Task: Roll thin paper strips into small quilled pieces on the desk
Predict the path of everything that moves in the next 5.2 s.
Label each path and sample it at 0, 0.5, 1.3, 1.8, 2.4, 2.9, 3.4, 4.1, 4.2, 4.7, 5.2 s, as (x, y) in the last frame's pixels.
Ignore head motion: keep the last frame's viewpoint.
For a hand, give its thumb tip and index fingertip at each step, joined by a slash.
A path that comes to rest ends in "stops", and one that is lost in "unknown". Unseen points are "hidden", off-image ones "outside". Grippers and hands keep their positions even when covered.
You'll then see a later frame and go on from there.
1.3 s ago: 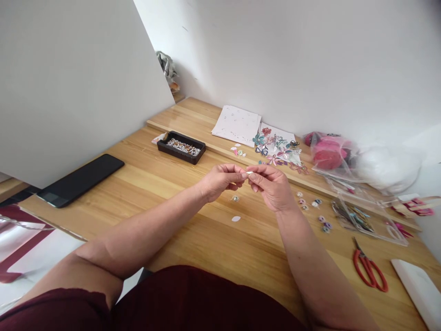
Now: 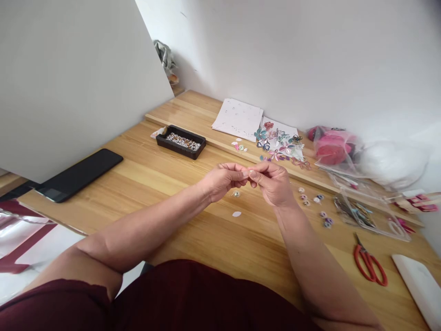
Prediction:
right hand: (249, 173)/(250, 173) (256, 168)/(256, 166) (258, 164)/(255, 166) (256, 164)/(253, 162) (255, 163)/(255, 168) (251, 166)/(251, 170) (247, 169)/(252, 175) (250, 167)/(254, 174) (248, 169)/(253, 175) stops

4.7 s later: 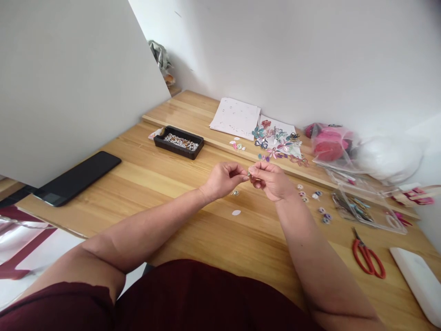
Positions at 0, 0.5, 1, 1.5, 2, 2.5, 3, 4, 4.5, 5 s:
small green and white paper piece: (249, 175) (248, 174) (246, 172) (251, 171) (280, 186) (281, 198) (277, 203) (273, 204) (269, 207) (265, 206)
left hand: (250, 177)/(244, 179) (251, 178)/(244, 180) (250, 178)/(243, 179) (253, 177)/(246, 178) (258, 193)/(249, 191) (274, 194)/(270, 191) (274, 207)/(265, 206) (266, 206)/(256, 204) (264, 199)/(255, 200) (264, 194)/(253, 194)
right hand: (247, 170)/(254, 174) (246, 169)/(252, 173) (246, 169)/(251, 173) (248, 166)/(254, 171) (280, 183)/(282, 190) (282, 199)/(280, 203) (278, 202)/(277, 205) (274, 203)/(272, 206) (271, 209)/(272, 213) (263, 210)/(267, 217)

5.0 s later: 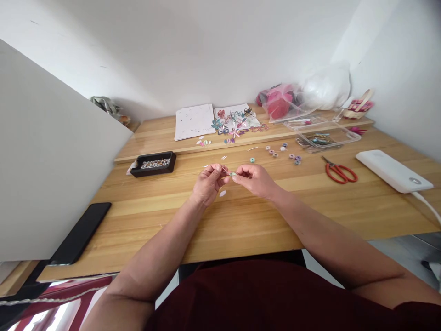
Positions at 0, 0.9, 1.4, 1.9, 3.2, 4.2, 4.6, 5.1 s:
small green and white paper piece: (233, 174) (225, 174) (214, 169) (220, 175) (229, 195) (227, 174) (229, 172) (228, 168)
red-handled scissors: (338, 170) (338, 170) (338, 170) (336, 170) (237, 197) (294, 180) (288, 182) (288, 182)
left hand: (225, 165)/(221, 170) (216, 161)/(214, 167) (205, 154)/(204, 163) (211, 156)/(209, 164) (232, 172)/(228, 178) (207, 159)/(212, 162) (206, 157)/(214, 163) (230, 171)/(225, 174)
right hand: (232, 177)/(240, 182) (250, 164)/(256, 170) (287, 161)/(285, 163) (334, 174)/(341, 178) (230, 205)/(245, 202) (297, 179)/(303, 184) (227, 177)/(232, 175) (232, 167)/(233, 169)

